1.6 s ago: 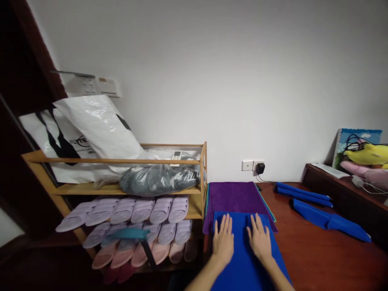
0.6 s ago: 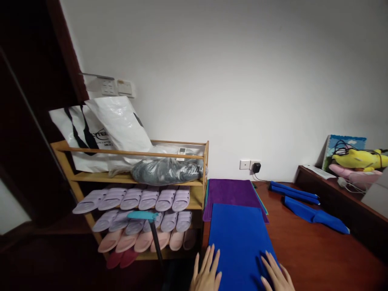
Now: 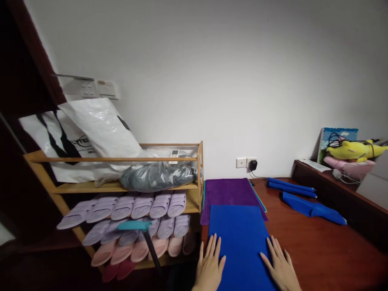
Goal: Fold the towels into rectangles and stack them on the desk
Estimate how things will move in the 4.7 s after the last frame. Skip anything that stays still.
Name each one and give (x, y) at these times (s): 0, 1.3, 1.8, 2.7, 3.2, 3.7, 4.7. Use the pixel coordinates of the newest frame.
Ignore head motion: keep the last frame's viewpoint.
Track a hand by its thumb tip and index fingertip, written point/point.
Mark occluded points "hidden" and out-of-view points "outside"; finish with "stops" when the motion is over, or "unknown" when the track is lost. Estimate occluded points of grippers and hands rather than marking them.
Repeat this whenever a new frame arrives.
blue towel: (240, 247) (237, 236) (239, 250) (245, 280) (249, 283) (251, 276) (245, 234)
stack of purple and green towels: (230, 195) (230, 195) (233, 204) (237, 220) (205, 246) stops
left hand: (224, 256)/(222, 237) (223, 214)/(221, 202) unknown
right hand: (263, 256)/(268, 238) (245, 216)/(248, 206) unknown

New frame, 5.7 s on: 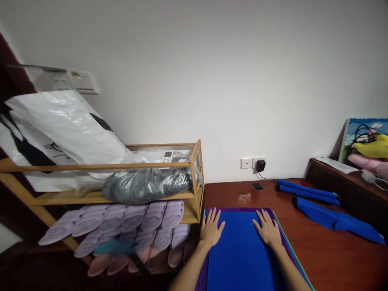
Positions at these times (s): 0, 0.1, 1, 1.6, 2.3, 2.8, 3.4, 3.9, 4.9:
blue towel: (242, 253) (242, 255) (250, 264) (244, 244) (239, 213) stops
blue towel: (335, 220) (335, 220) (335, 220) (335, 220) (335, 220) (335, 220) (335, 220) (325, 243) outside
stack of purple and green towels: (205, 263) (205, 263) (205, 263) (205, 243) (206, 214) stops
left hand: (223, 223)/(221, 211) (220, 221)/(218, 210) outside outside/(233, 277) (233, 253)/(228, 232) (231, 259)/(225, 238) (227, 255)/(224, 235) (228, 257)/(225, 237) unknown
right hand: (252, 223)/(256, 212) (258, 221)/(261, 211) outside/(257, 280) (249, 288)/(254, 262) (241, 241)/(246, 224) (276, 256)/(277, 238) (298, 216)/(299, 216) (296, 264)/(302, 258) (269, 285)/(263, 276)

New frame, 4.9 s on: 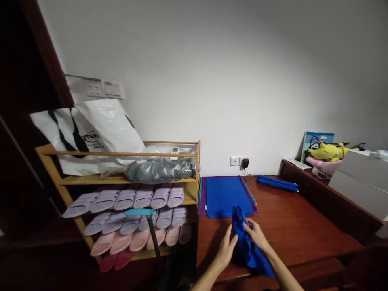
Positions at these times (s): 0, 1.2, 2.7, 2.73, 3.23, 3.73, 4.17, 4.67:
blue towel: (249, 244) (246, 249) (245, 247) (245, 247) (241, 255) (246, 255) (252, 254) (250, 247)
right hand: (243, 222)/(240, 223) (259, 236)/(254, 228) (253, 248)/(251, 232) (254, 249)/(253, 232) (266, 253)/(263, 236) (282, 252)/(279, 238) (295, 241)/(292, 236) (303, 228)/(297, 229)

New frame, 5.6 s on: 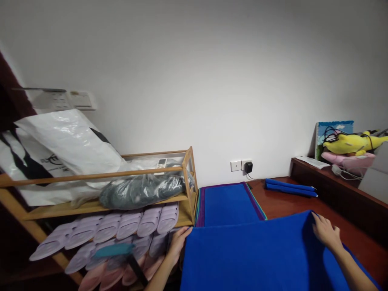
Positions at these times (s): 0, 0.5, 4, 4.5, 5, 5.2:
blue towel: (261, 259) (256, 248) (266, 250) (271, 257) (290, 271) (300, 269)
left hand: (193, 229)/(193, 232) (194, 224)/(193, 228) (234, 255)/(236, 251) (260, 222)/(256, 215) (248, 198)/(244, 203) (231, 205)/(229, 200)
right hand: (316, 224)/(313, 214) (306, 222)/(304, 212) (313, 258)/(307, 255) unknown

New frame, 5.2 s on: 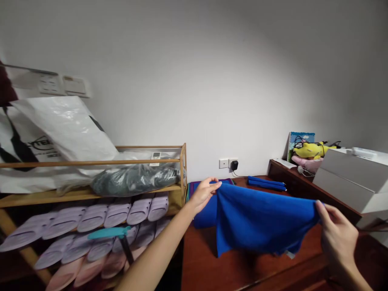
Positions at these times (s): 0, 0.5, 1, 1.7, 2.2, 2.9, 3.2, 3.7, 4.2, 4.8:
blue towel: (207, 213) (207, 213) (207, 213) (207, 213) (207, 213) (207, 213) (207, 213) (207, 213) (207, 179) (215, 215)
blue towel: (264, 218) (228, 243) (222, 221) (228, 237) (227, 267) (216, 229) (216, 225) (217, 228) (217, 232) (224, 268)
stack of purple and green towels: (190, 192) (190, 192) (190, 192) (190, 192) (190, 192) (190, 192) (190, 192) (190, 192) (189, 200) (187, 226)
left hand: (223, 183)/(220, 182) (193, 190)/(195, 185) (178, 189)/(180, 187) (169, 206)/(169, 210) (178, 230)/(174, 232) unknown
right hand: (316, 203)/(314, 205) (280, 190)/(275, 189) (263, 188)/(261, 181) (285, 201)/(283, 199) (268, 212)/(268, 215) (238, 202)/(239, 206) (235, 201)/(235, 203) (225, 211)/(228, 203) unknown

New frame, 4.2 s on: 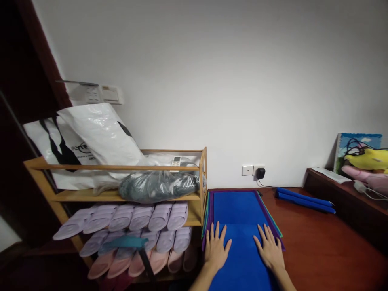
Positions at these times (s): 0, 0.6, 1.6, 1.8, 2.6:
blue towel: (238, 209) (244, 239) (247, 267) (247, 267) hidden
blue towel: (243, 260) outside outside outside outside
stack of purple and green towels: (210, 215) (208, 262) hidden hidden hidden
left hand: (230, 240)/(225, 224) outside/(229, 266) outside outside (215, 229)/(211, 226)

